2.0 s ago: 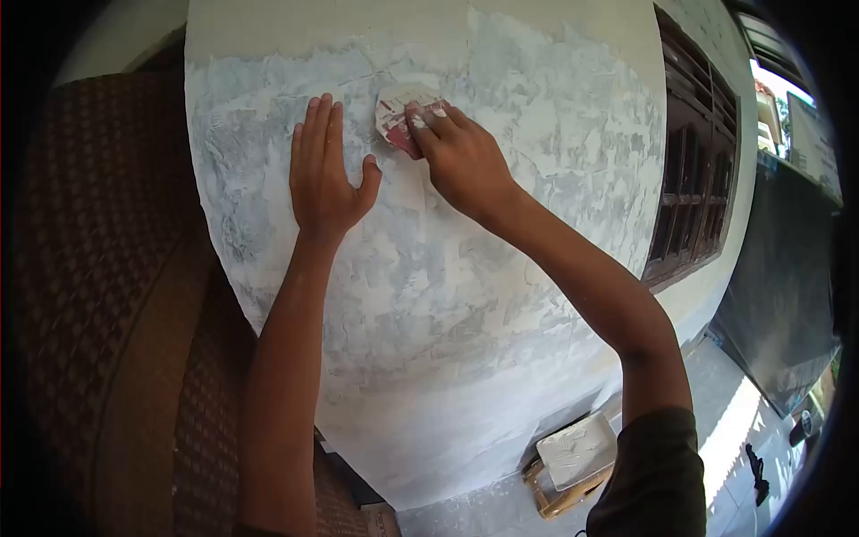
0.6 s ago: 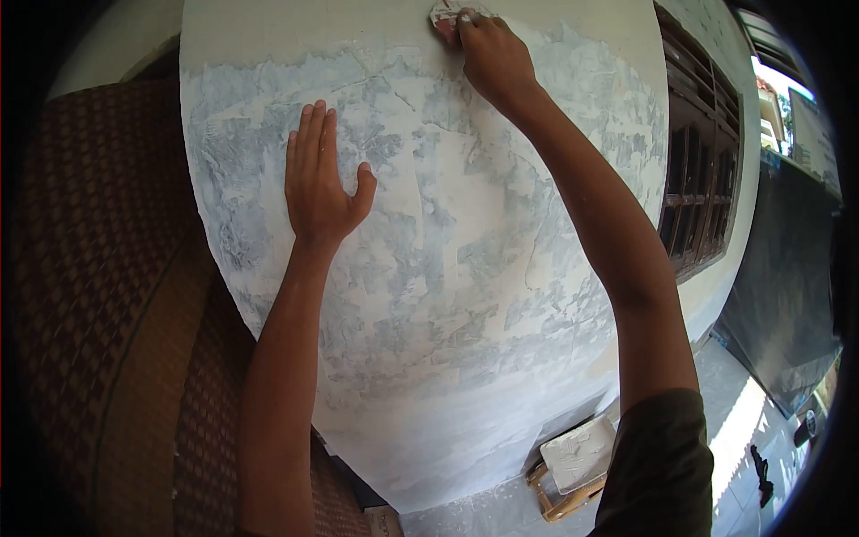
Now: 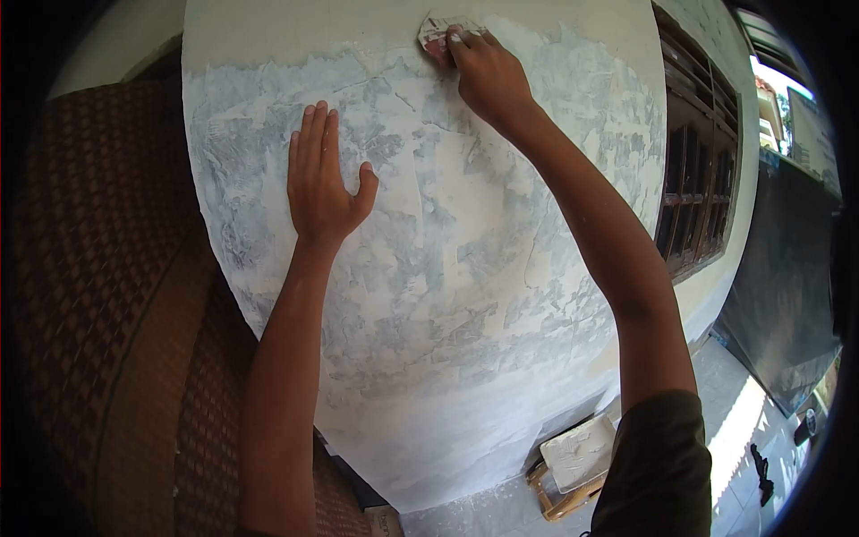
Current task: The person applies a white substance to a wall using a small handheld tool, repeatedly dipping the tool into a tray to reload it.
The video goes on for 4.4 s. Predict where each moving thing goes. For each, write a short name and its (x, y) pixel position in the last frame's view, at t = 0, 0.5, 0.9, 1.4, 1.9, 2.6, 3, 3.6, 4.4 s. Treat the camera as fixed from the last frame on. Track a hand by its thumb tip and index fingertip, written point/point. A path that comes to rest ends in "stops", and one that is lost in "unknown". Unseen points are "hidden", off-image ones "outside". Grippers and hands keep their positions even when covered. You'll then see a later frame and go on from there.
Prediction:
red plaster-stained scraper: (448, 39) (455, 43) (447, 33) (483, 180) (561, 298) (616, 384) (603, 431) (596, 474) (612, 484)
right hand: (469, 62)/(454, 36) (477, 72)/(462, 43) (470, 66)/(458, 36) (494, 211)/(484, 185) (576, 309)/(565, 304) (621, 390)/(613, 389) (608, 435)/(602, 437) (599, 478)/(594, 480) (616, 485)/(612, 490)

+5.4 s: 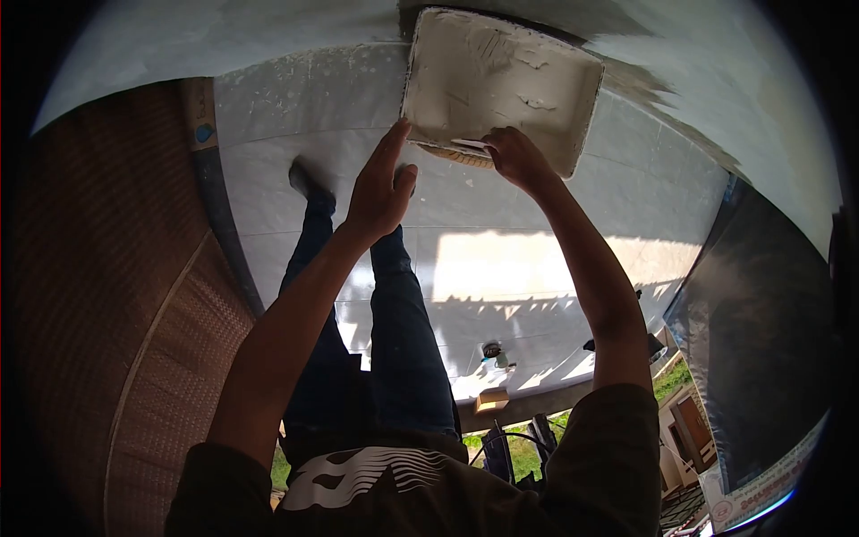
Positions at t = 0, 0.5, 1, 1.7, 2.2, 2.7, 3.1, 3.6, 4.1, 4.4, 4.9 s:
red plaster-stained scraper: (476, 145) (497, 167) (528, 90) (492, 61) (491, 47) (477, 44) (452, 33) (500, 91) (605, 137) (639, 174) (700, 208)
left hand: (409, 169)/(404, 122) (400, 160)/(395, 112) (408, 138)/(404, 91) (399, 140)/(395, 96) (389, 139)/(385, 99) unknown
right hand: (489, 147)/(486, 143) (514, 183)/(490, 171) (530, 101)/(530, 100) (489, 68)/(495, 67) (492, 49)/(492, 43) (474, 52)/(473, 46) (458, 51)/(452, 42) (508, 114)/(498, 85) (611, 187)/(601, 136) (645, 219)/(641, 166) (701, 237)/(703, 202)

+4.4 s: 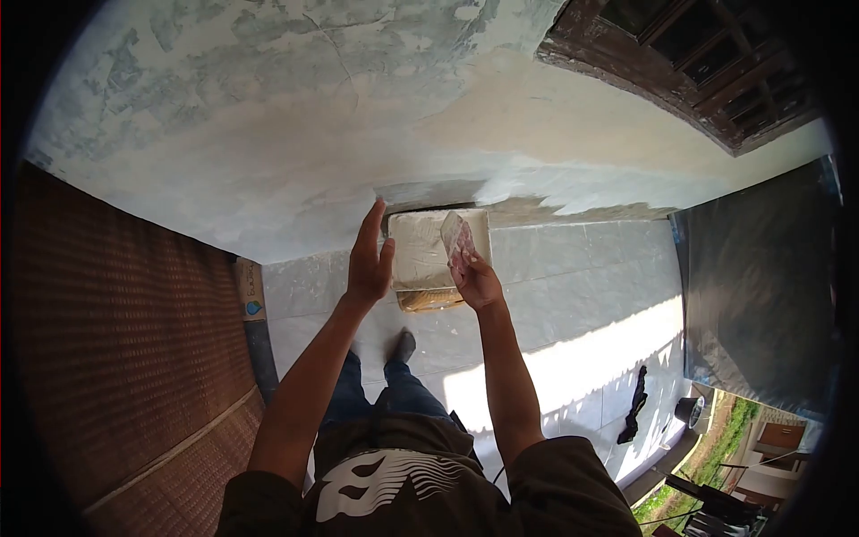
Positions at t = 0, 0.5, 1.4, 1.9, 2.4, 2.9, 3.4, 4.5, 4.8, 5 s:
red plaster-stained scraper: (458, 242) (480, 236) (406, 96) outside hidden hidden hidden hidden hidden hidden
left hand: (388, 242)/(380, 202) (390, 232)/(382, 189) (270, 106)/(257, 34) unknown
right hand: (468, 254)/(460, 240) (488, 244)/(484, 233) (418, 119)/(418, 98) (228, 0)/outside unknown

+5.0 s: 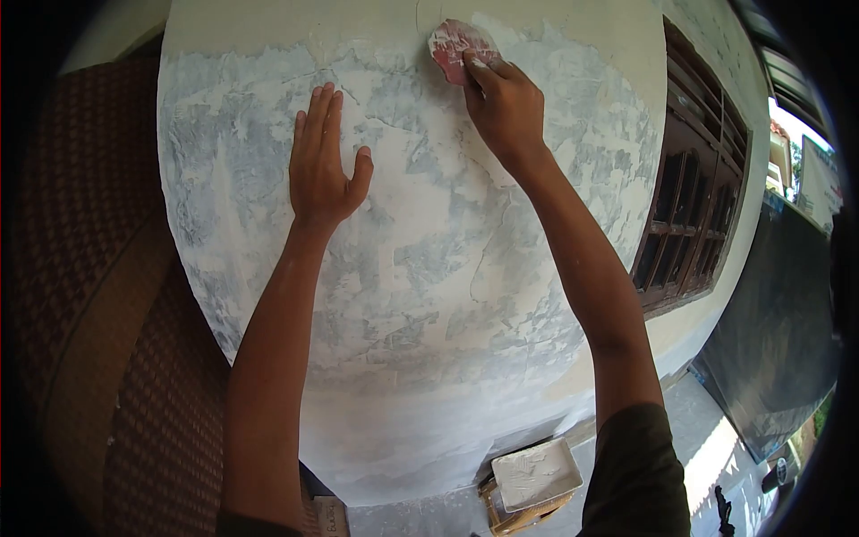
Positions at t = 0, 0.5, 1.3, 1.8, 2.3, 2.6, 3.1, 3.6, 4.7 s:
red plaster-stained scraper: (462, 51) (449, 55) (424, 48) (439, 57) (436, 70) (451, 41) (466, 54) (459, 57) (461, 22)
right hand: (467, 80)/(460, 61) (454, 85)/(448, 62) (438, 71)/(428, 56) (449, 85)/(440, 66) (452, 99)/(438, 77) (461, 73)/(452, 51) (475, 85)/(468, 64) (467, 86)/(460, 67) (475, 51)/(469, 36)

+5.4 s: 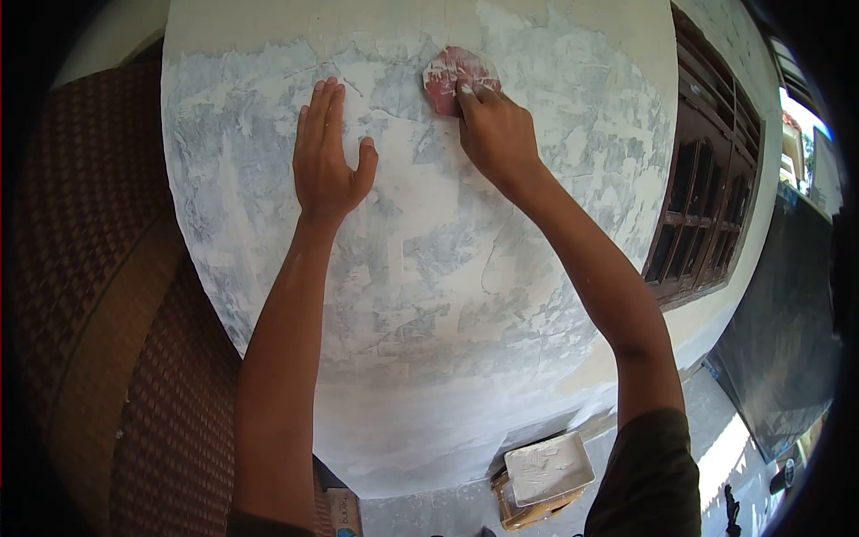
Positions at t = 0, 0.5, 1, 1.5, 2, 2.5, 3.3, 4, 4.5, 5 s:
red plaster-stained scraper: (460, 79) (457, 81) (439, 86) (437, 93) (435, 78) (453, 60) (444, 24) (444, 12) (455, 13) (459, 8)
right hand: (469, 109)/(461, 87) (465, 110)/(456, 88) (456, 118)/(447, 105) (455, 123)/(446, 108) (451, 111)/(437, 89) (467, 95)/(455, 71) (461, 59)/(450, 38) (463, 45)/(454, 34) (475, 45)/(463, 33) (483, 39)/(470, 27)

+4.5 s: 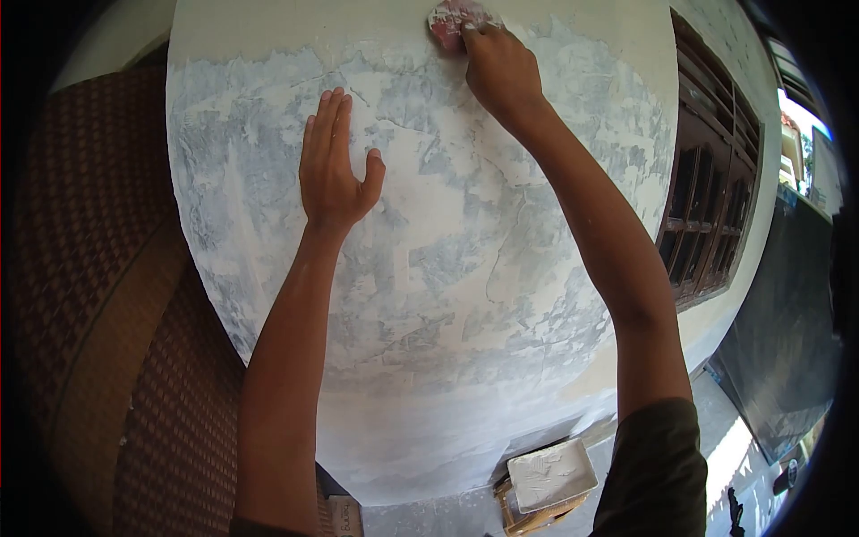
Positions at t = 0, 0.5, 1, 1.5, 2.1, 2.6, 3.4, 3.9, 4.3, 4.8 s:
red plaster-stained scraper: (460, 23) (464, 18) (467, 17) (452, 25) (435, 44) (558, 267) (610, 414) (581, 462) (547, 471) (533, 468)
left hand: (369, 150)/(349, 98) (367, 150)/(349, 98) (371, 151)/(351, 98) (370, 150)/(351, 98) (367, 150)/(352, 98) (411, 267)/(384, 223) (575, 430)/(565, 409) (545, 465)/(534, 450) (524, 479)/(515, 466) (516, 485)/(509, 472)
right hand: (481, 55)/(468, 43) (488, 50)/(475, 37) (489, 51)/(480, 42) (478, 57)/(465, 42) (456, 79)/(447, 69) (561, 280)/(545, 286) (614, 423)/(607, 421) (583, 464)/(578, 465) (547, 472)/(545, 473) (532, 470)/(531, 467)

